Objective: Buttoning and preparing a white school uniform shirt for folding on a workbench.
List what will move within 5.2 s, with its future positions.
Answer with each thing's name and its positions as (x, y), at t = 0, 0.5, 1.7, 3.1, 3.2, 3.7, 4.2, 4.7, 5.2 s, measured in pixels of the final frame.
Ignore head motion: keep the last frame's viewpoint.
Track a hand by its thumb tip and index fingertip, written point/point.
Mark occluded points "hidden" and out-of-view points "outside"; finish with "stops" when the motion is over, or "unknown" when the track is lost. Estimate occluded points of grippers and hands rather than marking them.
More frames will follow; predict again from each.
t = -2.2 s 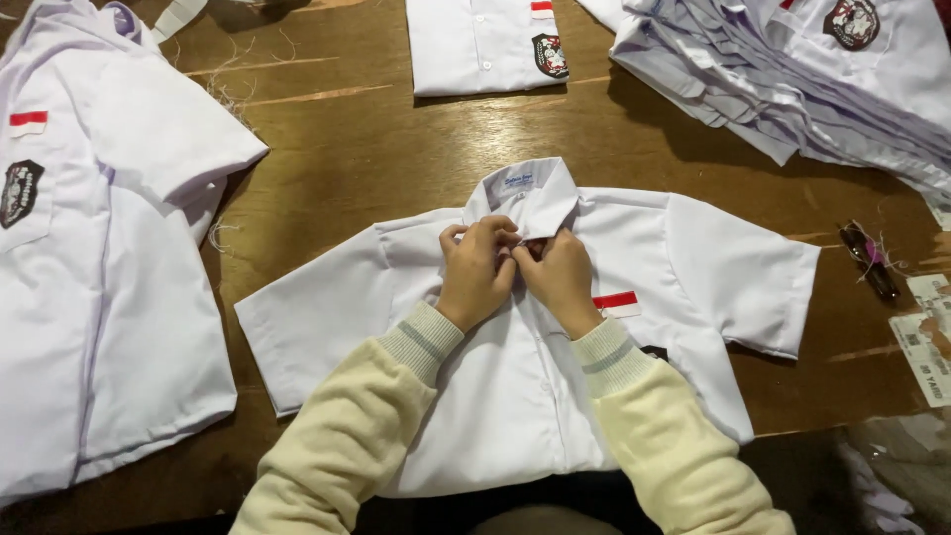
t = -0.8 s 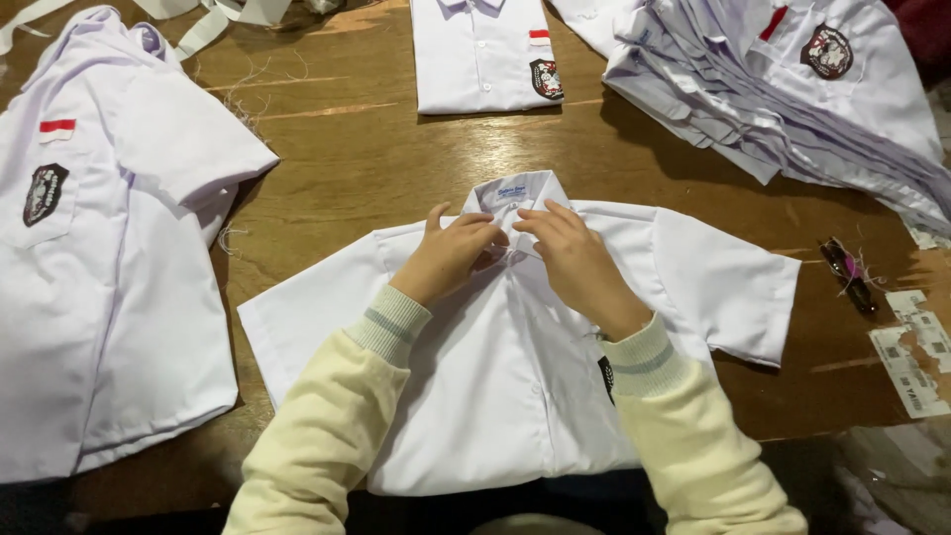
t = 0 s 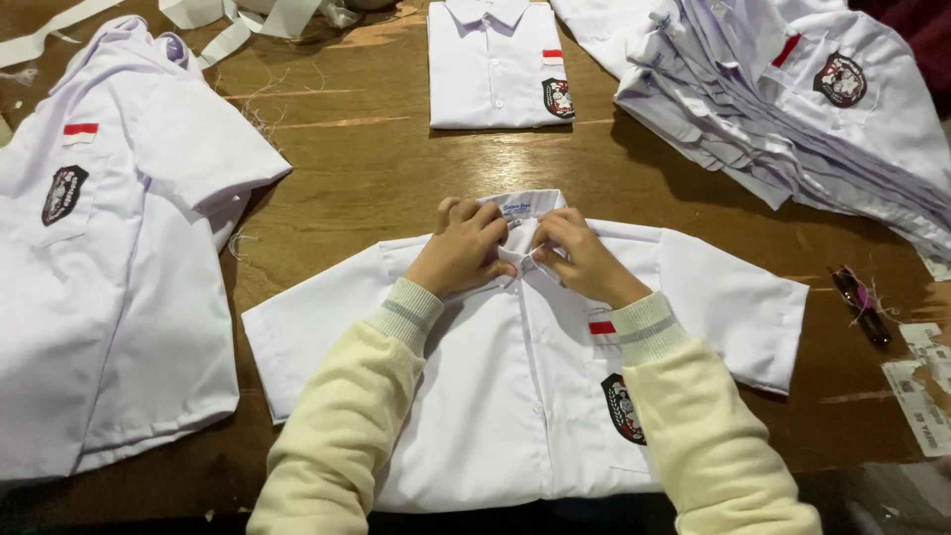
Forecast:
left hand: (522, 278)/(498, 243) (515, 270)/(498, 245) (512, 266)/(502, 243) (530, 263)/(524, 256) (541, 258)/(523, 255) (538, 261)/(528, 258) (486, 208)/(489, 205) (472, 210)/(482, 208) (483, 203)/(480, 201)
right hand: (531, 255)/(537, 251) (523, 253)/(533, 250) (519, 248)/(534, 248) (554, 218)/(556, 216) (561, 214)/(552, 211) (548, 211)/(556, 209) (567, 190)/(567, 184) (496, 241)/(508, 246) (502, 237)/(512, 247)

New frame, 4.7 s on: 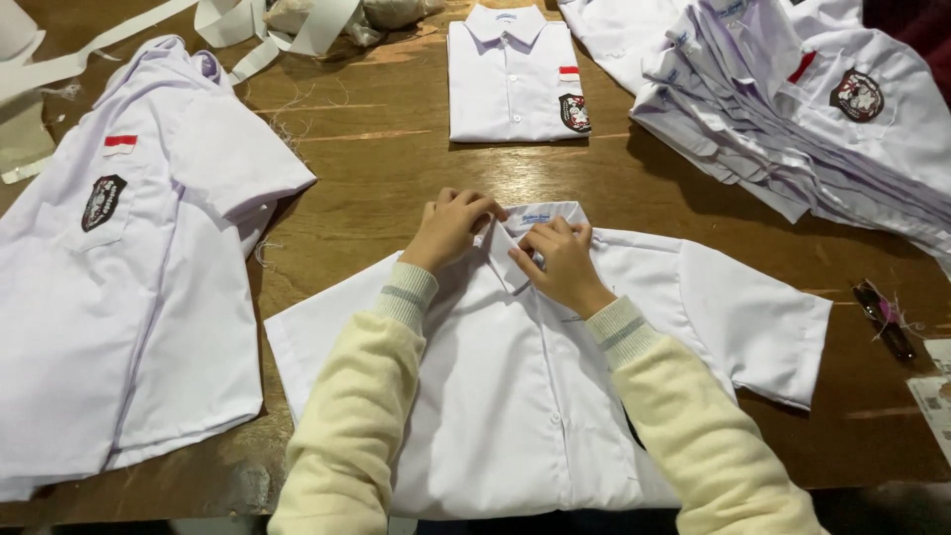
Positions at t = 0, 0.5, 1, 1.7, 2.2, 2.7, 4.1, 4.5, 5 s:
white short-sleeved school uniform shirt: (550, 374) (547, 371) (547, 369) (548, 370) (548, 372) (547, 371) (540, 339) stops
left hand: (490, 220)/(499, 219) (500, 214)/(497, 211) (504, 219)/(501, 210) (503, 211)/(499, 205) (506, 205)/(488, 206) (472, 220)/(454, 223) (523, 267)/(511, 240) (528, 286)/(530, 244) (552, 288)/(547, 274)
right hand: (513, 250)/(524, 256) (519, 246)/(529, 257) (517, 249)/(535, 261) (537, 225)/(531, 231) (572, 205)/(589, 217) (608, 208)/(620, 202) (552, 269)/(566, 239) (550, 273)/(539, 244) (557, 274)/(553, 238)

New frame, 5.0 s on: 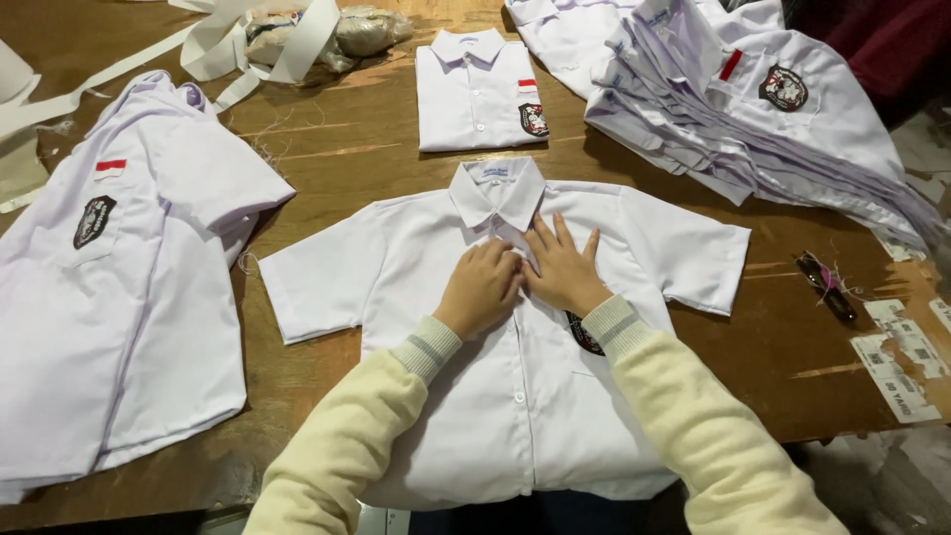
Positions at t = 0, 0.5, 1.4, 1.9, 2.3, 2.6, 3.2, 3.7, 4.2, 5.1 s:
left hand: (521, 278)/(516, 265) (523, 294)/(526, 254) (450, 221)/(446, 209) (449, 223)/(453, 196) (452, 217)/(450, 190) (453, 215)/(448, 186) (457, 215)/(448, 186) (384, 209)/(386, 192) (400, 232)/(375, 205) (494, 294)/(481, 255)
right hand: (525, 264)/(521, 232) (539, 217)/(542, 191) (543, 215)/(549, 179) (540, 215)/(546, 188) (545, 215)/(548, 186) (545, 212)/(548, 186) (540, 205)/(551, 178) (539, 212)/(573, 187) (556, 214)/(588, 190) (504, 266)/(519, 265)

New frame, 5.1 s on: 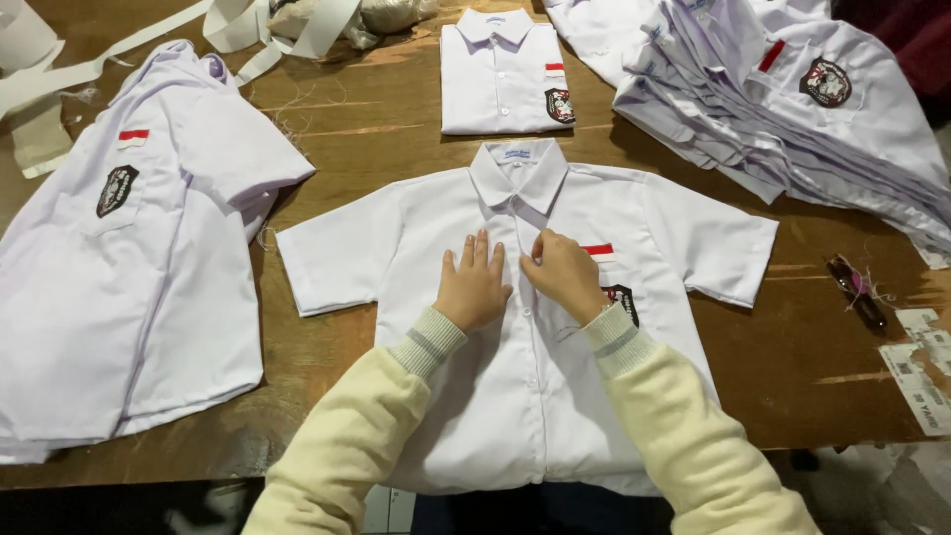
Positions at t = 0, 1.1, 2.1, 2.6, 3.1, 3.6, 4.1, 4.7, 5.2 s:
left hand: (511, 287)/(499, 247) (524, 251)/(521, 251) (524, 250)/(522, 250) (523, 248)/(522, 249) (522, 250)/(523, 250) (523, 248)/(521, 248) stops
right hand: (523, 259)/(538, 258) (538, 257)/(537, 249) (533, 254)/(533, 251) (536, 251)/(534, 247) (542, 254)/(532, 247) (528, 261)/(531, 251) stops

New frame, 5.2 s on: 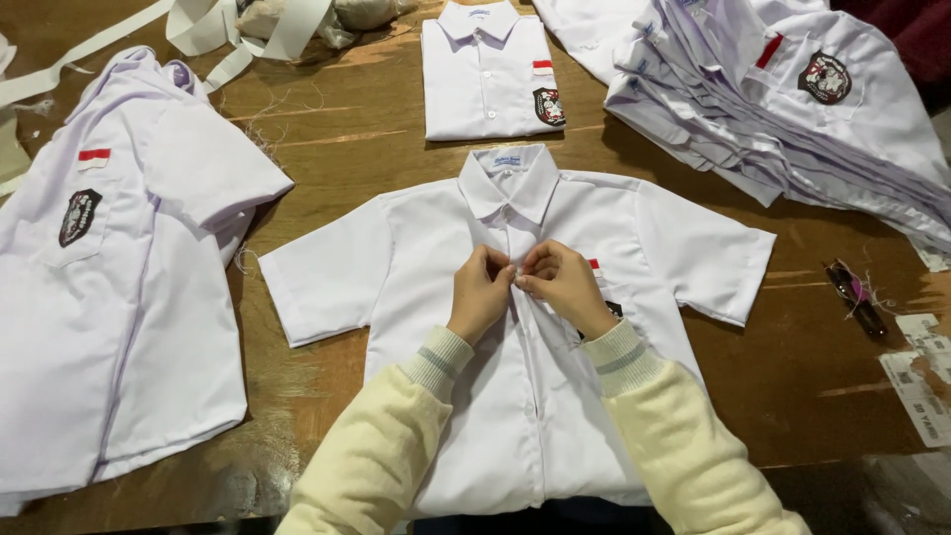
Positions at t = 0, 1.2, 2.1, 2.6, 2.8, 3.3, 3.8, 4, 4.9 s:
white short-sleeved school uniform shirt: (525, 325) (521, 330) (526, 340) (525, 331) (525, 330) (526, 328) (528, 309) (523, 266) (517, 297)
left hand: (510, 268)/(504, 263) (495, 258)/(501, 231) (371, 235)/(389, 220) (334, 244)/(319, 231) (374, 232)/(363, 215) (386, 222)/(363, 208) (346, 127)/(321, 137) (349, 97)/(325, 89) (518, 320)/(510, 277)
right hand: (517, 283)/(526, 264) (499, 303)/(509, 262) (685, 399)/(663, 359) (678, 235)/(704, 208) (640, 211)/(661, 189) (645, 194)/(659, 192) (710, 128)/(730, 121) (689, 80)/(707, 90) (514, 293)/(526, 260)

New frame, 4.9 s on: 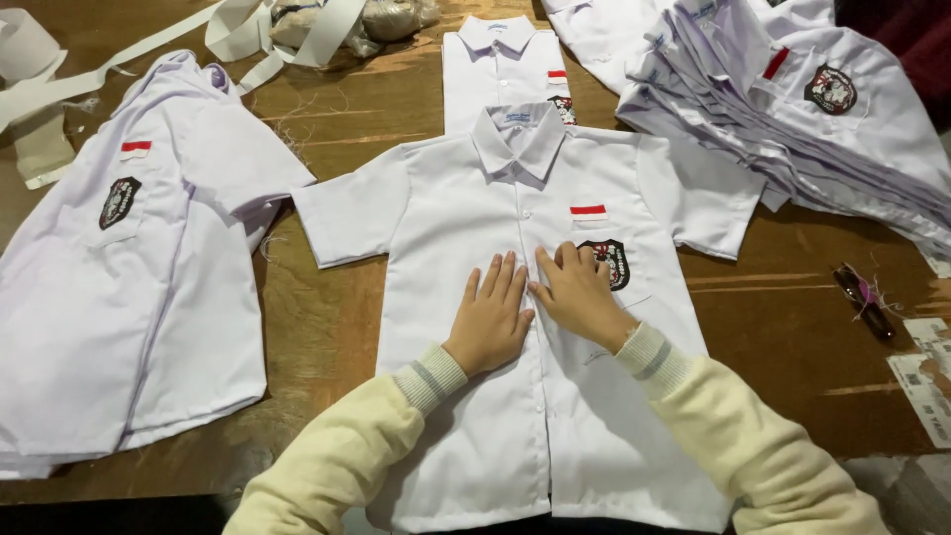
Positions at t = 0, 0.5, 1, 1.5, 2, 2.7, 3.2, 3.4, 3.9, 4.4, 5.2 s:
left hand: (531, 311)/(524, 270) (535, 309)/(525, 266) (518, 263)/(517, 261) (525, 268)/(524, 266) stops
right hand: (528, 286)/(540, 256) (533, 300)/(543, 263) (522, 275)/(545, 267) (541, 265)/(546, 260) (540, 266)/(539, 258) (541, 265)/(541, 257) (541, 267)/(540, 257) (539, 267)/(538, 258) (541, 266)/(535, 256) (529, 274)/(536, 265) (532, 276)/(535, 264)

